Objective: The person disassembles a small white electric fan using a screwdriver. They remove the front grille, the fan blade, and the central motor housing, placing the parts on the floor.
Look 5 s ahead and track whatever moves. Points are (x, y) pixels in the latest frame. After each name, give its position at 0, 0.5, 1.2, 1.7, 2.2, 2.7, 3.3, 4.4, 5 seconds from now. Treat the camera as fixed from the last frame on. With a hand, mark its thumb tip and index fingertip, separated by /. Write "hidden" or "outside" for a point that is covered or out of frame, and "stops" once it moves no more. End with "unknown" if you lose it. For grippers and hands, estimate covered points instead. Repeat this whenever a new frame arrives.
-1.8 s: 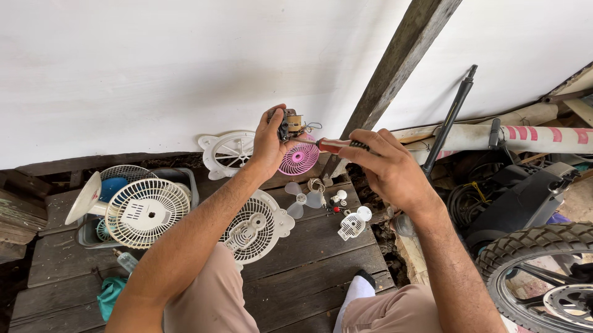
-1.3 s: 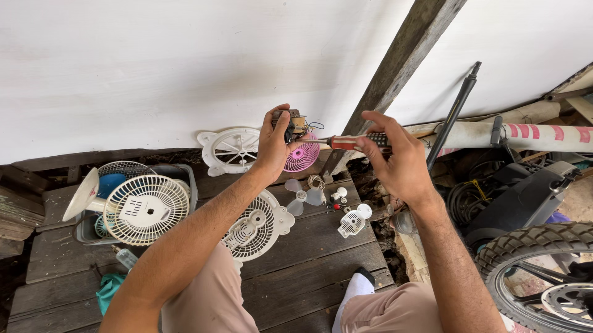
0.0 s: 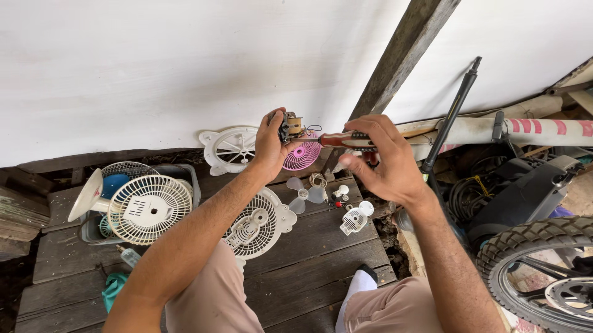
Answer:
small electric fan motor: (290, 128) (291, 131) (291, 139) (290, 136) (294, 142) (294, 142) (286, 130) (288, 144) (291, 148)
red and black handled screwdriver: (341, 141) (339, 150) (333, 153) (334, 147) (336, 146) (333, 153) (335, 147) (327, 153) (329, 155)
left hand: (278, 113)/(286, 111) (280, 115)/(290, 115) (282, 123)/(289, 128) (279, 121)/(287, 121) (286, 125)/(294, 130) (284, 124)/(295, 133) (276, 118)/(282, 116) (276, 126)/(290, 136) (280, 131)/(294, 140)
right hand: (344, 156)/(351, 128) (336, 164)/(339, 135) (331, 170)/(330, 143) (331, 153)/(339, 123) (327, 161)/(341, 127) (339, 168)/(334, 148) (341, 152)/(347, 130) (328, 168)/(331, 142) (336, 168)/(338, 155)

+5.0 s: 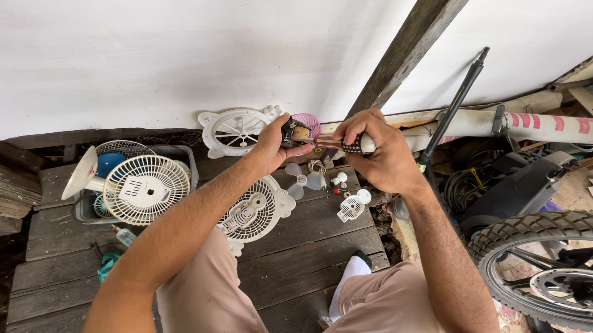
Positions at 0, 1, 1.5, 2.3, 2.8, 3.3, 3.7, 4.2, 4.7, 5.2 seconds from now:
small electric fan motor: (296, 133) (296, 131) (294, 130) (285, 126) (282, 124) (276, 116) (276, 114) (276, 114) (283, 117) (293, 125)
red and black handled screwdriver: (337, 142) (337, 133) (335, 130) (308, 105) (347, 88) (316, 151) (308, 158) (310, 167) (312, 174) (318, 179)
left hand: (285, 115)/(299, 126) (285, 113)/(296, 121) (284, 112)/(296, 121) (273, 107)/(287, 117) (268, 105)/(283, 115) (263, 102)/(272, 104) (267, 103)/(274, 102) (269, 104)/(275, 104) (278, 109)/(285, 111) (295, 115)/(296, 119)
right hand: (343, 156)/(347, 142) (333, 141)/(345, 111) (337, 135)/(351, 106) (312, 111)/(311, 82) (357, 57)/(384, 15) (282, 130)/(291, 128) (278, 133)/(283, 132) (281, 131)/(285, 127) (284, 131)/(285, 142) (296, 137)/(297, 151)

